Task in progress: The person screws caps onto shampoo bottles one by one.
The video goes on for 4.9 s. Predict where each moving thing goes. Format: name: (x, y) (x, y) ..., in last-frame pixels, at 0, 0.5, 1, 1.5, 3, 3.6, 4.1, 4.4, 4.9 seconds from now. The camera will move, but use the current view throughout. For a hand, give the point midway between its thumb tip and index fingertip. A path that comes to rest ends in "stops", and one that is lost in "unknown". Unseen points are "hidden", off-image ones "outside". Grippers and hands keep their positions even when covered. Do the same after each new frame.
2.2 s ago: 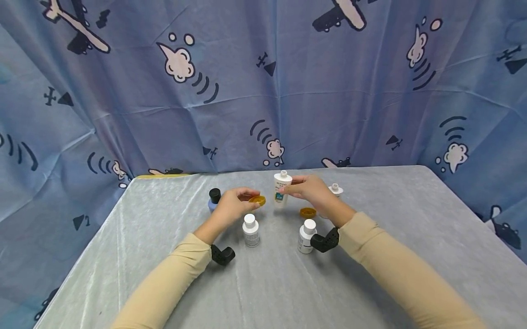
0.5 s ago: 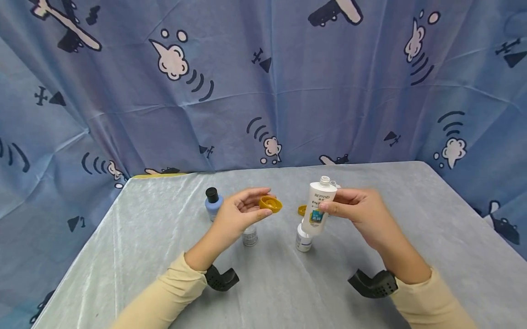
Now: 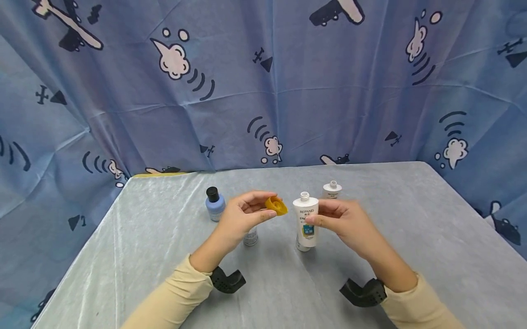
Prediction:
white shampoo bottle with teal label: (306, 223) (303, 225) (304, 231) (301, 236) (299, 243) (301, 247) (300, 249) (300, 245) (300, 242)
gold oval bottle cap: (277, 206) (274, 205) (273, 205) (274, 212) (277, 225) (279, 226) (277, 226) (277, 221) (277, 219)
left hand: (285, 205) (280, 204) (279, 202) (281, 208) (286, 221) (287, 222) (285, 222) (278, 208) (285, 214)
right hand: (313, 210) (308, 213) (303, 221) (299, 225) (294, 233) (295, 235) (295, 236) (297, 233) (297, 230)

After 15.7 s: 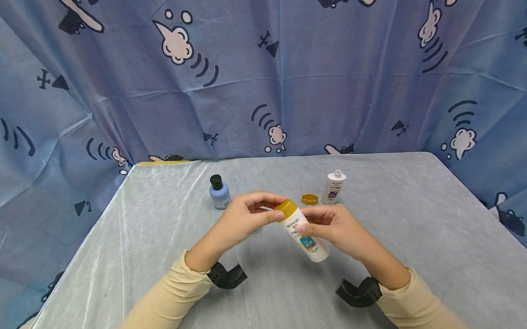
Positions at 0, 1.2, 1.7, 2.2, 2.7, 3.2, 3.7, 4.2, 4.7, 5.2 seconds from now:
white shampoo bottle with teal label: (305, 235) (309, 249) (306, 228) (302, 229) (300, 238) (300, 230) (299, 234) (297, 243) (298, 233) (294, 180)
gold oval bottle cap: (287, 209) (288, 216) (287, 202) (285, 204) (287, 208) (287, 203) (288, 207) (289, 213) (288, 204) (285, 153)
left hand: (294, 208) (296, 212) (293, 202) (295, 205) (296, 209) (296, 205) (294, 208) (295, 211) (295, 203) (291, 167)
right hand: (302, 221) (306, 231) (304, 217) (300, 219) (302, 224) (302, 219) (301, 222) (302, 228) (301, 217) (298, 167)

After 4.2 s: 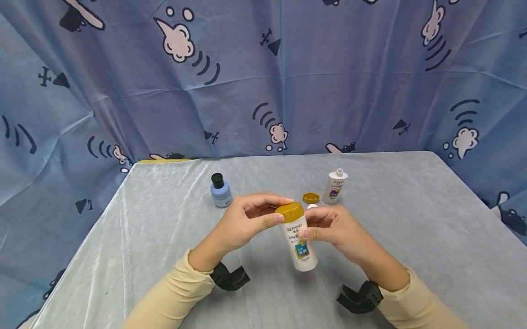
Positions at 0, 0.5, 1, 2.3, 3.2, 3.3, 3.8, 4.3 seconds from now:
white shampoo bottle with teal label: (300, 242) (301, 234) (299, 180) (279, 188) stops
gold oval bottle cap: (291, 212) (290, 203) (287, 151) (276, 168) stops
left hand: (297, 210) (297, 202) (293, 166) (282, 174) (292, 155) (296, 160) (324, 180) (326, 188)
right hand: (303, 226) (303, 216) (300, 166) (287, 178) (300, 166) (308, 162) (349, 153) (352, 170)

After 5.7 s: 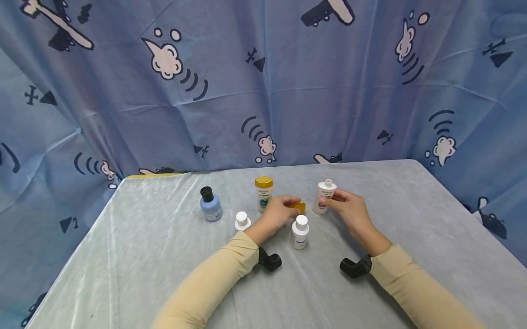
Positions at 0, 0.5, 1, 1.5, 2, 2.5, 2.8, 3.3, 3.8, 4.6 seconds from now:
white shampoo bottle with purple label: (324, 197) (326, 188) (327, 189) (314, 202) (293, 217) (288, 221) (286, 225) (286, 229) (286, 233) (286, 238)
gold oval bottle cap: (298, 207) (290, 197) (276, 196) (265, 200) (261, 204) (260, 208) (260, 207) (260, 211) (266, 216) (270, 222)
left hand: (309, 207) (303, 194) (287, 194) (274, 196) (272, 204) (270, 207) (271, 205) (271, 207) (274, 213) (278, 221)
right hand: (331, 194) (331, 183) (327, 177) (313, 193) (299, 212) (299, 216) (297, 219) (294, 224) (292, 226) (290, 231)

